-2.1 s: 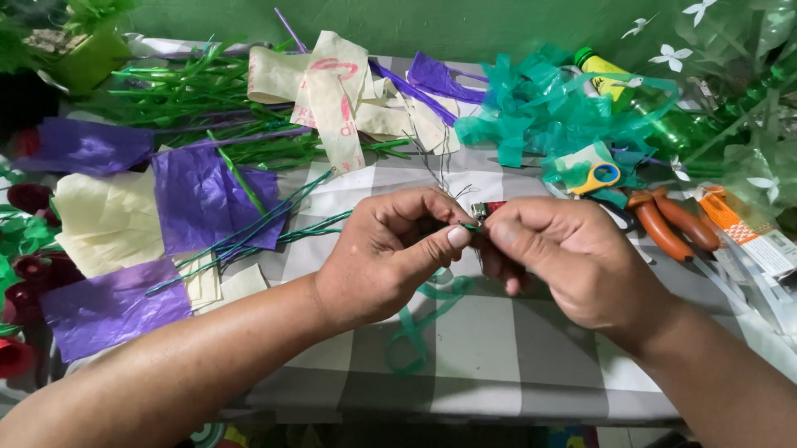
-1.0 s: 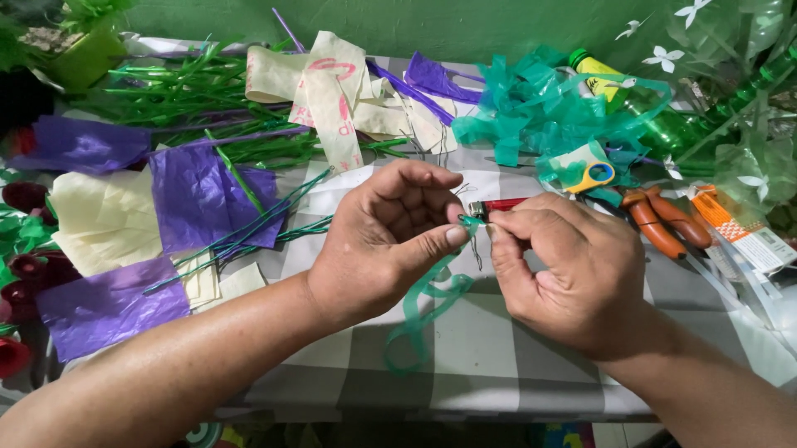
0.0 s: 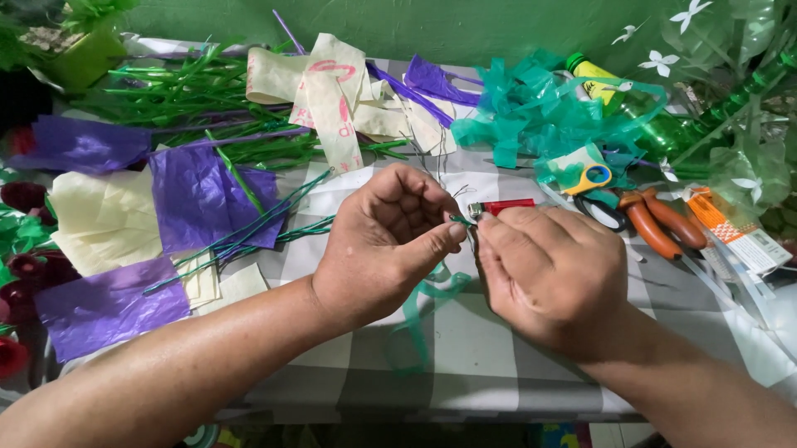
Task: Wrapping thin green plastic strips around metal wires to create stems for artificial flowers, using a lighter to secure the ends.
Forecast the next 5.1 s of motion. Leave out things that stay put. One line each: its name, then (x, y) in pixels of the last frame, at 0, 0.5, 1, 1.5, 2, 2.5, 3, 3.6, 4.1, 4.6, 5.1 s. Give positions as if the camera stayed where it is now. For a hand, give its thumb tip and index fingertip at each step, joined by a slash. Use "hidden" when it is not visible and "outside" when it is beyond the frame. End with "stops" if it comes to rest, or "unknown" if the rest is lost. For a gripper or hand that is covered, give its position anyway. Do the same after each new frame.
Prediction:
thin dark metal wire: (474, 225) (487, 248) (505, 307) (492, 304) (478, 293) (483, 259) (499, 280) (471, 264) (479, 292) (489, 254) (491, 271)
long translucent green plastic strip: (416, 314) (411, 308) (408, 304) (410, 301) (405, 293) (403, 296) (416, 296) (403, 295) stops
left hand: (461, 230)/(437, 206) (459, 224)/(428, 189) (453, 217)/(418, 187) (455, 217)/(418, 190) (445, 208)/(404, 182) (448, 209)/(409, 179) (451, 213)/(414, 190) (447, 210)/(407, 185) (443, 208)/(403, 178) (447, 209)/(410, 184) (447, 210)/(409, 185)
right hand: (481, 228)/(484, 231) (488, 257)/(493, 282) (471, 252)/(506, 279) (466, 257)/(508, 281) (472, 274)/(488, 294) (478, 275)/(504, 290) (483, 252)/(503, 273) (455, 273)/(500, 291) (474, 281)/(471, 299) (488, 262)/(513, 281) (483, 270)/(517, 293)

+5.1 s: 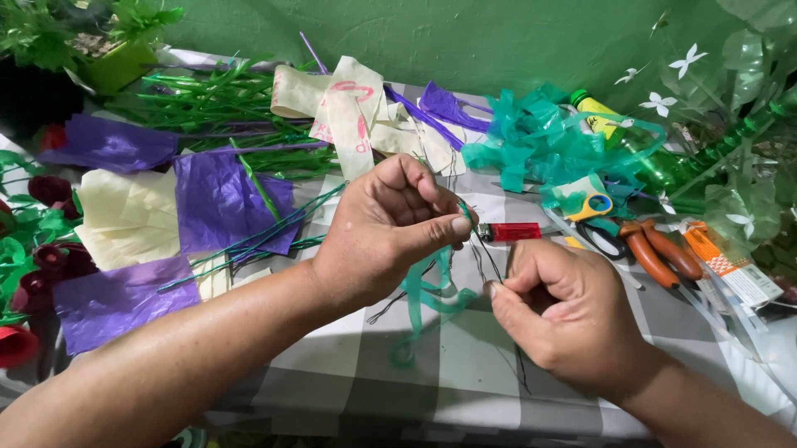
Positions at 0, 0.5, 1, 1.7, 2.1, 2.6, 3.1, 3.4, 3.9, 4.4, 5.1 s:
thin dark metal wire: (503, 286) (485, 316) (488, 336) (495, 287) (493, 277) (506, 284) (497, 274) (488, 263) (495, 257) (496, 268) (492, 266)
long translucent green plastic strip: (417, 299) (423, 309) (433, 322) (413, 292) (417, 296) (416, 296) (419, 298) (410, 283) (419, 292) (420, 300) (423, 303)
left hand: (464, 226)/(429, 201) (475, 251)/(443, 211) (482, 267)/(460, 224) (458, 215)/(418, 184) (468, 220)/(429, 193) (467, 225)/(433, 195) (466, 221)/(428, 198) (450, 204)/(411, 179) (462, 221)/(420, 207) (464, 226)/(416, 214) (468, 230)/(431, 209)
right hand: (493, 286)/(527, 309) (518, 250)/(508, 232) (514, 254)/(480, 231) (496, 281)/(487, 294) (490, 283)/(513, 301) (492, 275)/(520, 293) (485, 282)/(515, 295) (496, 276)/(476, 283) (492, 266)/(480, 267) (489, 272)/(488, 278) (482, 271)/(501, 284)

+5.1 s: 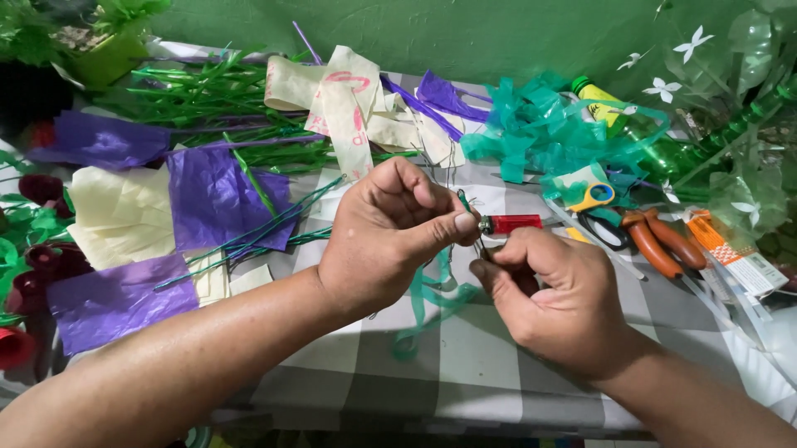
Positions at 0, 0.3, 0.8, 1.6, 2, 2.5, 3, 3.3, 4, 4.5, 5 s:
thin dark metal wire: (489, 261) (490, 282) (479, 293) (497, 282) (500, 279) (499, 302) (501, 314) (505, 319) (496, 318) (485, 337) (462, 344)
long translucent green plastic strip: (418, 301) (408, 291) (412, 289) (409, 283) (408, 285) (415, 293) (425, 304) (426, 305) (423, 306) (433, 336) (420, 335)
left hand: (464, 225)/(425, 204) (456, 211)/(411, 194) (461, 215)/(414, 202) (453, 205)/(411, 197) (456, 210)/(416, 195) (465, 234)/(429, 212) (478, 247)/(446, 231) (479, 257)/(450, 229) (478, 246)/(472, 251) (491, 292)/(483, 301) (487, 279)/(475, 285)
right hand: (480, 267)/(499, 280) (481, 278)/(479, 303) (465, 292)/(499, 307) (490, 272)/(504, 299) (485, 277)/(514, 298) (498, 254)/(474, 266) (486, 260)/(486, 261) (485, 258)/(487, 269) (493, 253)/(491, 261) (505, 258)/(473, 252) (486, 252)/(487, 264)

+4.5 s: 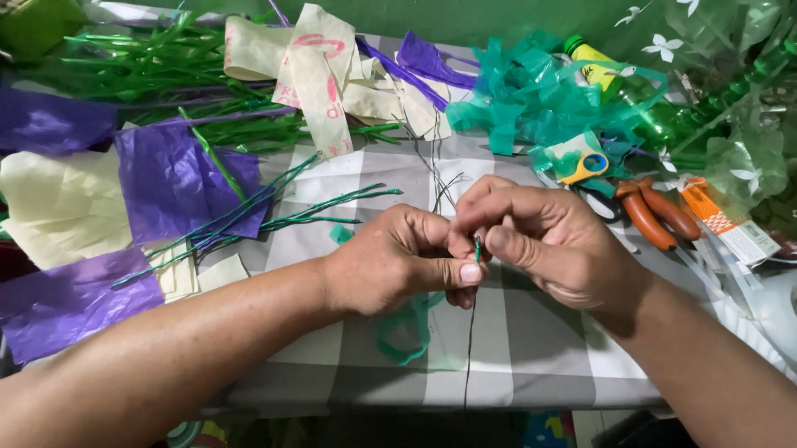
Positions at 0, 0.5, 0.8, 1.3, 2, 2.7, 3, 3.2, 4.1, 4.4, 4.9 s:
thin dark metal wire: (472, 324) (448, 330) (451, 314) (461, 325) (463, 319) (471, 319) (473, 314) (474, 315) (469, 318) (481, 312) (472, 310)
long translucent green plastic strip: (417, 324) (404, 322) (400, 315) (408, 316) stops
left hand: (478, 275)/(470, 284) (474, 259)/(461, 266) (468, 251)/(456, 259) (476, 270)/(464, 269) (473, 268)/(467, 269) (478, 268)/(462, 277) (474, 256)/(465, 268) (475, 255)/(464, 266) (481, 254)/(471, 272) (483, 259)/(468, 273) (483, 252)/(475, 276)
right hand: (492, 239)/(457, 233) (472, 232)/(474, 244) (480, 228)/(443, 205) (483, 240)/(480, 254) (473, 241)/(480, 247) (469, 241)/(489, 254) (480, 239)/(466, 233) (474, 239)/(463, 241) (482, 225)/(459, 234) (481, 226)/(489, 243) (487, 219)/(477, 230)

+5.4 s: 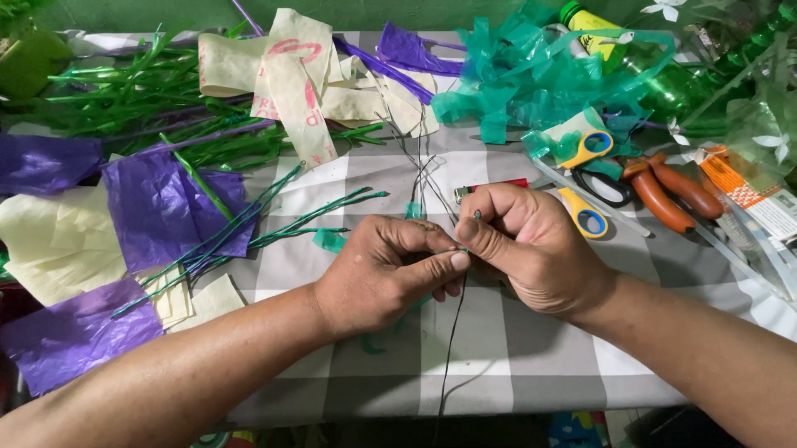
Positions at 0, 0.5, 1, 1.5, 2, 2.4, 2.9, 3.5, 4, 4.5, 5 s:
thin dark metal wire: (456, 321) (458, 313) (550, 214) (476, 302) (456, 315) (460, 320) (461, 322) (465, 322) stops
long translucent green plastic strip: (386, 333) (385, 331) (347, 97) (367, 200) (327, 177) (333, 179) (331, 178) (330, 183) stops
left hand: (467, 260)/(460, 282) (458, 246)/(459, 269) (221, 87)/(239, 62) (444, 236)/(459, 181) (464, 255)/(448, 262) (470, 267)/(458, 276) (469, 266)/(446, 280) (471, 269)/(451, 281) (472, 273)/(461, 282) (473, 277)/(447, 288) (469, 271)/(448, 285)
right hand: (457, 226)/(470, 248) (458, 241)/(465, 247) (603, 103)/(614, 116) (504, 204)/(513, 221) (464, 232)/(473, 251) (481, 220)/(454, 213) (467, 228)/(476, 249) (470, 226)/(480, 251) (472, 230)/(461, 245) (463, 234)/(484, 253) (464, 229)/(477, 254)

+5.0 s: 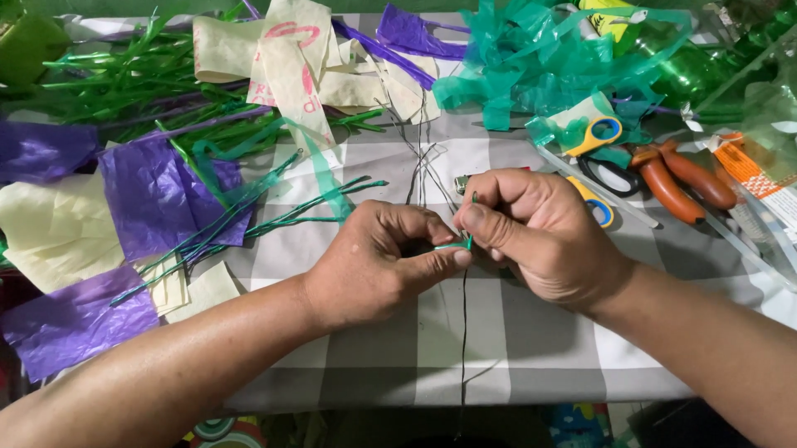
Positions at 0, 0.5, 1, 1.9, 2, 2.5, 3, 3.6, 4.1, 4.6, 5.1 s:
thin dark metal wire: (464, 311) (464, 314) (461, 312) (452, 312) (452, 314) (462, 315) (466, 312) (458, 315) (461, 316) (451, 312) (448, 300)
long translucent green plastic strip: (321, 169) (317, 173) (319, 175) (322, 180) (322, 182) (317, 184) (319, 187) (316, 191) stops
right hand: (461, 214)/(474, 240) (466, 217)/(450, 218) (468, 210)/(488, 236) (464, 218)/(486, 244) (459, 221)/(495, 241) (461, 222)/(488, 246) (465, 222)/(466, 240) (468, 220)/(476, 238) (464, 217)/(492, 235) (476, 212)/(460, 223) (497, 199)/(446, 197)

